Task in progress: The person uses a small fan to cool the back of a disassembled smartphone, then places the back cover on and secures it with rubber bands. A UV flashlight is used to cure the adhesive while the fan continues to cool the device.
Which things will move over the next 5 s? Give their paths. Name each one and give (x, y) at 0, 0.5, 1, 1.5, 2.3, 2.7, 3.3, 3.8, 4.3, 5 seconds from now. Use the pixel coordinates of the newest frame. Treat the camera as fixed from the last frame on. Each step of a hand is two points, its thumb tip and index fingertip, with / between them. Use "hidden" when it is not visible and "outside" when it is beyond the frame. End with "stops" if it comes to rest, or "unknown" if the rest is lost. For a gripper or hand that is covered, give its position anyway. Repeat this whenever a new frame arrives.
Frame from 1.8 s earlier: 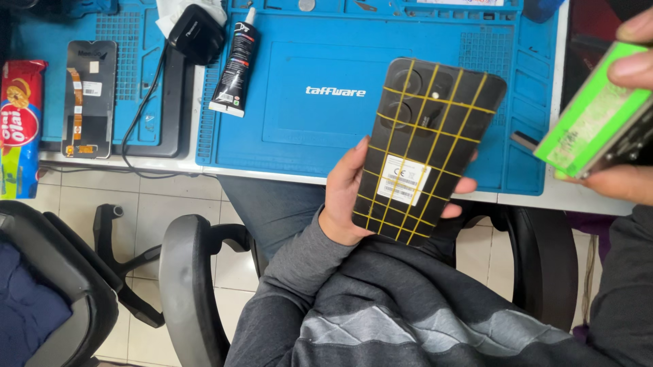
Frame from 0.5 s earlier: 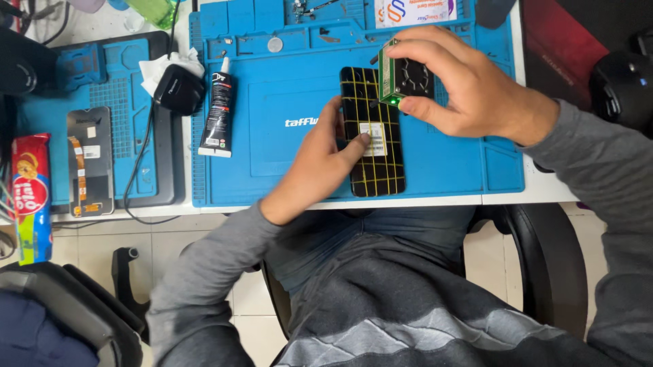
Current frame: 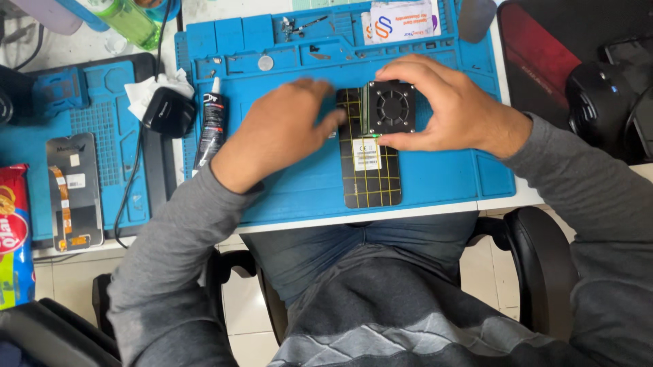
small black and green fan unit: (389, 108) (384, 119) (345, 70) (358, 72) (402, 103) (408, 170) (346, 185) (345, 70) (402, 101) (374, 207)
left hand: (342, 117)/(330, 89) (372, 156)/(375, 91) (346, 106)/(322, 47) (357, 106)/(338, 44) (394, 146)/(390, 77) (385, 205)/(406, 140) (313, 210)/(355, 153) (340, 113)/(325, 47) (390, 149)/(387, 73) (340, 233)/(381, 180)
right hand: (387, 144)/(381, 78) (402, 135)/(396, 75) (407, 69)/(400, 61) (392, 30)/(406, 27) (385, 47)/(409, 41) stops

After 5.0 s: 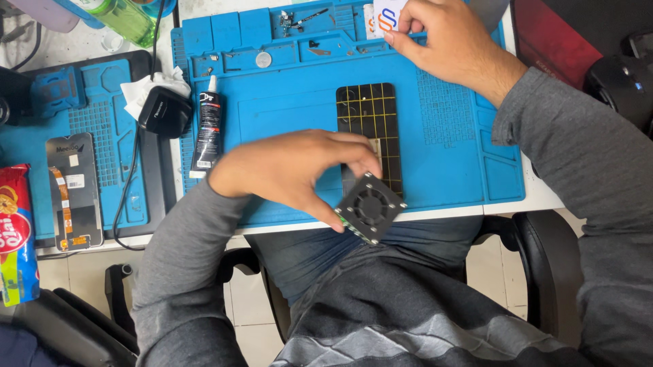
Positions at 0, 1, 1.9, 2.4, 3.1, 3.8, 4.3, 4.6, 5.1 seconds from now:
small black and green fan unit: (370, 208) (351, 67) (407, 191) (346, 197) (346, 66) (408, 121) (412, 197) (384, 220) (343, 137)
left hand: (336, 234)/(378, 180) (348, 107)/(330, 42) (377, 219)/(407, 162) (311, 220)/(357, 169) (342, 107)/(325, 47) (391, 166)/(393, 95) (385, 229)/(411, 168) (353, 244)/(396, 191) (319, 172)/(340, 105)

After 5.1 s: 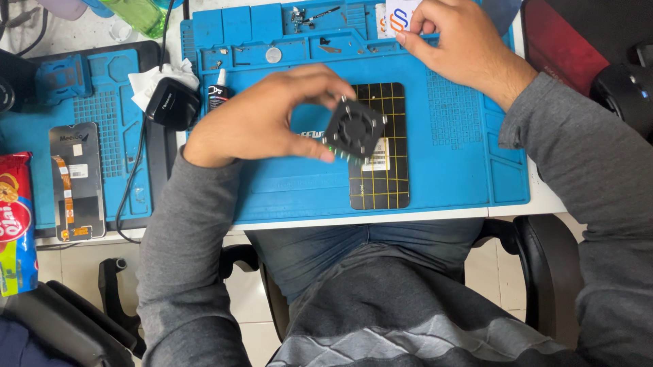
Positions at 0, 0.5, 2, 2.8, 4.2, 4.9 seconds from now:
small black and green fan unit: (354, 131) (371, 59) (362, 202) (364, 61) (383, 214) (336, 106)
left hand: (330, 165)/(353, 98) (367, 99)/(350, 34) (325, 224)/(374, 172) (359, 100)/(343, 37) (354, 236)/(382, 187) (318, 139)/(327, 78)

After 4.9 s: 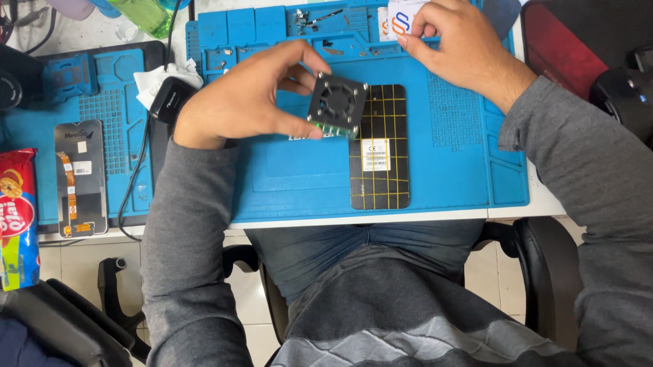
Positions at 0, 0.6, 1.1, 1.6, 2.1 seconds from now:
small black and green fan unit: (337, 105) (354, 60) (406, 96) (423, 180) (375, 205)
left hand: (319, 137)/(328, 77) (347, 97)/(335, 40) (395, 132)/(386, 75) (407, 216)/(411, 153) (369, 242)/(357, 184)

